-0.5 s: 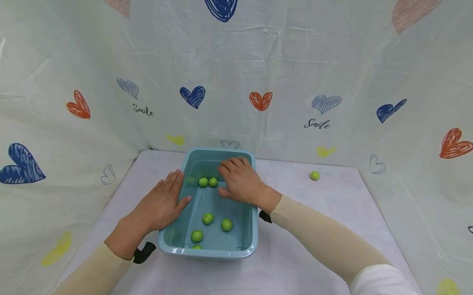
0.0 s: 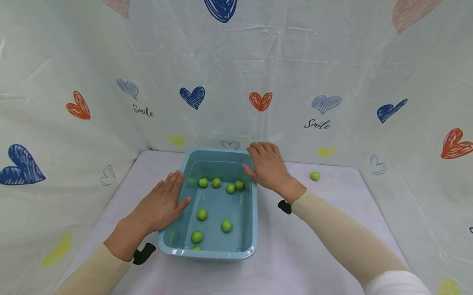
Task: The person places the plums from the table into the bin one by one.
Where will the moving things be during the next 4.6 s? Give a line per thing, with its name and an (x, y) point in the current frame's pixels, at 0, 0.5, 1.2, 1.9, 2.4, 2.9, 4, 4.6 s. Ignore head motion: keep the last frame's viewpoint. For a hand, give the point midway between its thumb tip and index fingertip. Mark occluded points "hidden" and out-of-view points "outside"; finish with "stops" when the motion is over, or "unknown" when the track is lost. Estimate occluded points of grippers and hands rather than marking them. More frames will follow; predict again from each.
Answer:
green plum: (315, 175) (315, 175) (315, 175) (315, 176) (310, 175) (306, 174) (267, 162) (230, 172)
right hand: (244, 159) (287, 152) (319, 168) (318, 179) (312, 179) (308, 177) (271, 163) (235, 170)

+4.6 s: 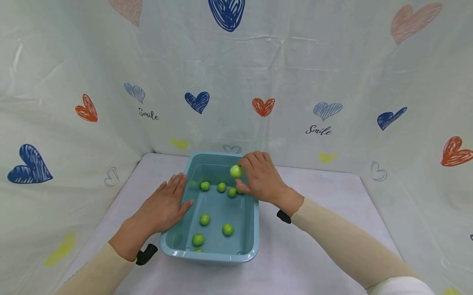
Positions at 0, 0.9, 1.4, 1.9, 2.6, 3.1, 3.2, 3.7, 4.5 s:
green plum: (236, 171) (217, 191) (217, 194) (215, 204) stops
light blue plastic bin: (214, 208) (214, 208) (214, 208) (214, 208) (214, 208) (221, 208) (224, 208) (247, 208) hidden
right hand: (237, 173) (219, 194) (219, 196) (217, 196) (230, 184) (251, 184) (255, 184) (276, 186) unknown

